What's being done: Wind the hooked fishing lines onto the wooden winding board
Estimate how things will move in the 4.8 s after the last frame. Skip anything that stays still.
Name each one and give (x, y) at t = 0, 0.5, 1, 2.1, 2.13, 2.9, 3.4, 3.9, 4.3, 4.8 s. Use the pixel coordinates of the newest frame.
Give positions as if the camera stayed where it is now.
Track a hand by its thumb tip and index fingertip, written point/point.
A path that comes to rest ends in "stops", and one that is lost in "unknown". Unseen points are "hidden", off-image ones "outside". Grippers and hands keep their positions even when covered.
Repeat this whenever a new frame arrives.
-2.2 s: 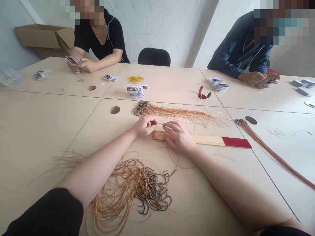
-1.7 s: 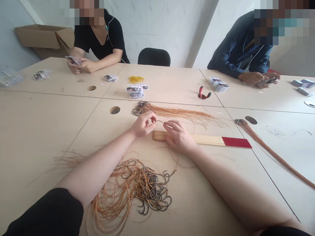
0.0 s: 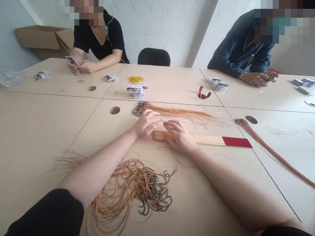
single orange hooked fishing line: (173, 149) (173, 146) (168, 121) (171, 118) (171, 118) (172, 117) hidden hidden hidden hidden
left hand: (157, 124)/(163, 121) (156, 123)/(163, 119) (147, 111)/(148, 106) (155, 121)/(156, 113) (155, 121)/(156, 113) (153, 117)/(153, 108) (145, 110)/(145, 108) (149, 117)/(150, 115) (149, 119)/(151, 116) (153, 122)/(154, 117)
right hand: (168, 135)/(161, 126) (169, 135)/(162, 125) (171, 130)/(165, 121) (185, 120)/(182, 113) (185, 120)/(182, 113) (185, 120)/(182, 113) (186, 120)/(182, 113) (188, 119)/(184, 115) (186, 120)/(183, 119) (188, 119)/(185, 118)

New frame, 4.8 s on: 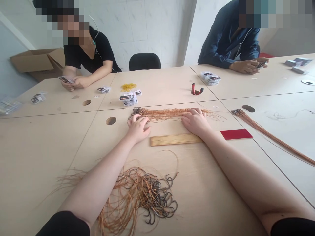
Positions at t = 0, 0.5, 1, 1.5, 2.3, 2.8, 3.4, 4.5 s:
left hand: (150, 127)/(150, 122) (150, 127)/(150, 119) (143, 120)/(148, 119) (146, 122)/(144, 123) (141, 116)/(140, 118) (138, 118)/(137, 117) (142, 120)/(141, 121) (153, 128)/(154, 128)
right hand: (184, 118)/(182, 118) (184, 118)/(182, 118) (184, 119)/(182, 117) (184, 119)/(184, 119) (186, 117)/(186, 119) (183, 120)/(179, 116) (191, 116)/(193, 122) (166, 137)/(163, 135)

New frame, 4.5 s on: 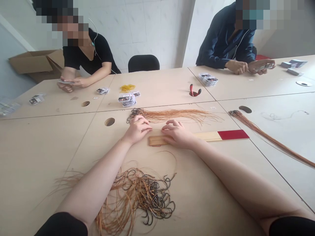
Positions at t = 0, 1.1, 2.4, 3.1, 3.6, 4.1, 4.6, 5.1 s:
left hand: (151, 129)/(153, 129) (149, 127)/(147, 121) (145, 123)/(142, 117) (141, 121)/(138, 115) (143, 124)/(143, 121) (143, 125)/(143, 121) (144, 125)/(144, 118) (143, 125)/(147, 121)
right hand: (164, 138)/(162, 136) (182, 119)/(182, 120) (181, 120)/(179, 117) (178, 121)/(178, 112) (152, 115)/(151, 116) (145, 119)/(149, 121) (147, 119)/(149, 122) (152, 119)/(149, 121)

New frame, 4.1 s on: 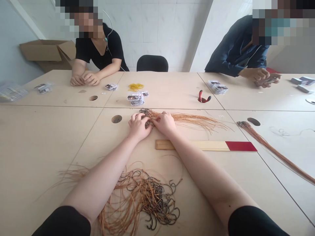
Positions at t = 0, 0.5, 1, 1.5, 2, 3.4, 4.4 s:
right hand: (153, 120)/(157, 122) (155, 120)/(157, 122) (160, 120)/(156, 122) (159, 119)/(156, 118) (158, 122)/(157, 123) (156, 121)/(154, 119) (163, 127)/(161, 113)

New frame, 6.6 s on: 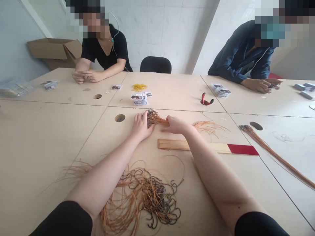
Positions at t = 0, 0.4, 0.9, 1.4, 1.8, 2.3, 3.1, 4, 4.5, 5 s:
bundle of orange hooked fishing lines: (176, 123) (176, 124) (176, 123) (174, 114) (172, 113) (177, 110) (181, 109) (181, 110) (179, 112) (189, 117)
left hand: (154, 124)/(148, 111) (154, 124)/(148, 111) (154, 124)/(148, 111) (154, 119)/(147, 109) (162, 122)/(162, 123) (176, 124)/(177, 134) (172, 119)/(168, 129) (172, 119)/(167, 129) (173, 121)/(168, 130) (178, 126)/(178, 137)
right hand: (162, 128)/(167, 124) (167, 127)/(168, 127) (165, 124)/(171, 127) (168, 108)/(174, 115) (170, 102)/(174, 107) (177, 96)/(179, 101) (188, 96)/(194, 96) (188, 97)/(195, 97) (187, 95)/(196, 98) (190, 94)/(198, 97)

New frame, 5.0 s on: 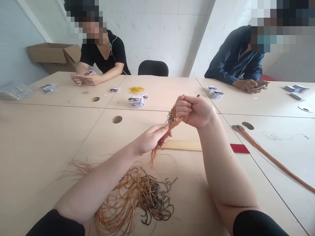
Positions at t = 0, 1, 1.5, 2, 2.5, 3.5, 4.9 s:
bundle of orange hooked fishing lines: (180, 118) (175, 116) (173, 113) (173, 110) (169, 111) (164, 115) (177, 124)
left hand: (170, 126)/(170, 136) (168, 125)/(167, 131) (165, 125)/(168, 128) (166, 126)/(168, 127) (161, 125)/(164, 130) (141, 121)/(147, 118) (156, 131)/(153, 116)
right hand: (181, 96)/(187, 99) (171, 115)/(186, 121) (168, 107)/(180, 116) (171, 106)/(182, 114) (165, 106)/(178, 118) (164, 115)/(168, 122) (192, 119)/(195, 123)

